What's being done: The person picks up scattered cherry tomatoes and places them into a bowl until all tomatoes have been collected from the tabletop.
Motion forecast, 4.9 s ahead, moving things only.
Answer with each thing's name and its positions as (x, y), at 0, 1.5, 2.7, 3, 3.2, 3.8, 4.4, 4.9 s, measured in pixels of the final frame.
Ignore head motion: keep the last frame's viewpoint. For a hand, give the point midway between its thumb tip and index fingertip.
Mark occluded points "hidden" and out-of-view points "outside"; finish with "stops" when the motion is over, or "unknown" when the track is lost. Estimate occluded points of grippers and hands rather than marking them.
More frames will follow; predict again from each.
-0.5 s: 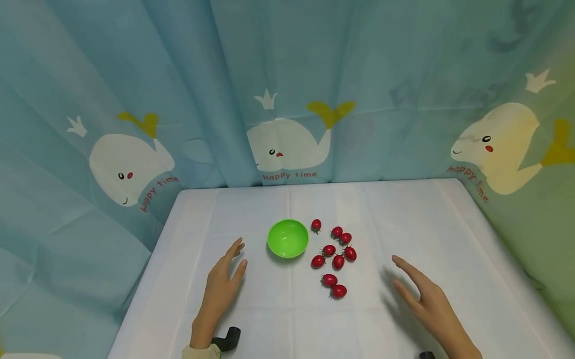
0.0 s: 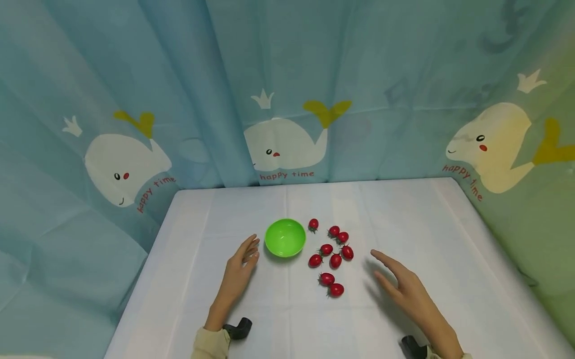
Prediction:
red cherry tomato: (347, 253) (346, 252) (335, 242) (323, 237) (314, 236) (288, 237) (282, 241) (281, 244)
left hand: (256, 244) (269, 238) stops
right hand: (372, 264) (345, 251) (335, 244) (321, 240) (313, 240) (287, 239) (281, 244) (283, 245)

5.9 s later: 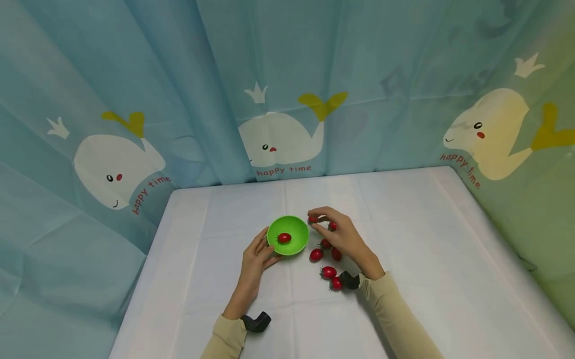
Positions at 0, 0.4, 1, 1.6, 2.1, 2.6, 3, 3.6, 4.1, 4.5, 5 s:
red cherry tomato: (342, 231) (342, 231) (342, 231) (342, 230) (342, 231) (342, 230) (342, 223) (330, 223) (310, 226) (301, 229) (285, 231)
right hand: (311, 222) (335, 221) (343, 230) (342, 233) (342, 233) (342, 232) (342, 226) (329, 226) (309, 229) (300, 232) (289, 232)

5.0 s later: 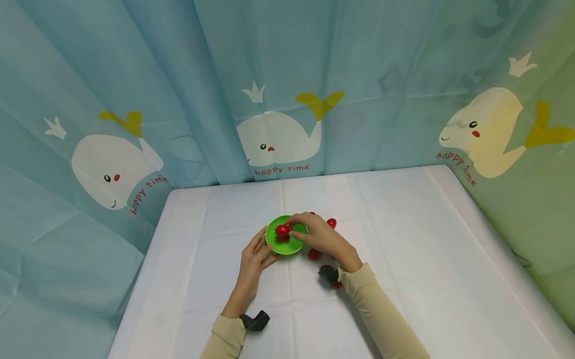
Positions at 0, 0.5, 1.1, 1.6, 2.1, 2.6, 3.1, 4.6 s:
red cherry tomato: (332, 223) (332, 223) (332, 223) (332, 223) (332, 223) (332, 225) (333, 223) (291, 235)
right hand: (287, 231) (287, 231) (301, 227) (320, 223) (331, 225) (331, 228) (329, 227) (287, 239)

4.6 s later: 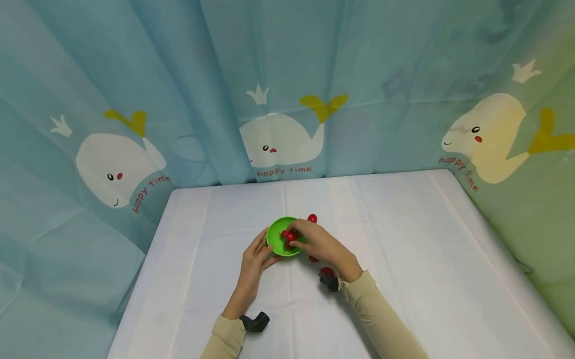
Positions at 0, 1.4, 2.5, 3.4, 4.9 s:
red cherry tomato: (292, 236) (280, 244) stops
right hand: (288, 241) (279, 246) (308, 234) (325, 244) (321, 242)

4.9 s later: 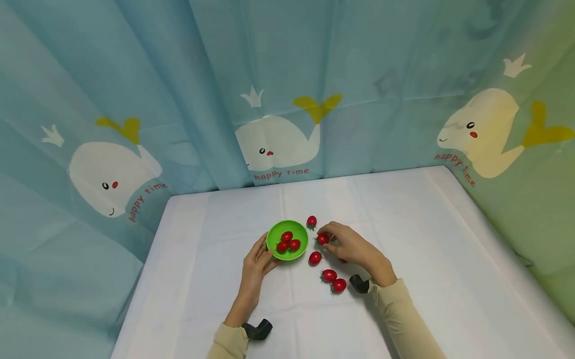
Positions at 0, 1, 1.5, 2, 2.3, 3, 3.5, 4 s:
red cherry tomato: (323, 239) (314, 233) (312, 229) (305, 233) (293, 235) stops
right hand: (321, 243) (312, 236) (310, 234) (303, 236) (291, 239) (288, 241) (288, 241) (295, 239)

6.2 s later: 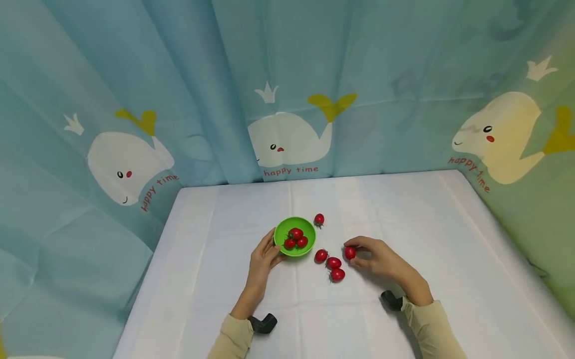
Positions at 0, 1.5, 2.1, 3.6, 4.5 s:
red cherry tomato: (349, 252) (297, 234) (286, 236) stops
right hand: (349, 256) (295, 237) (282, 238) (309, 238) (344, 262)

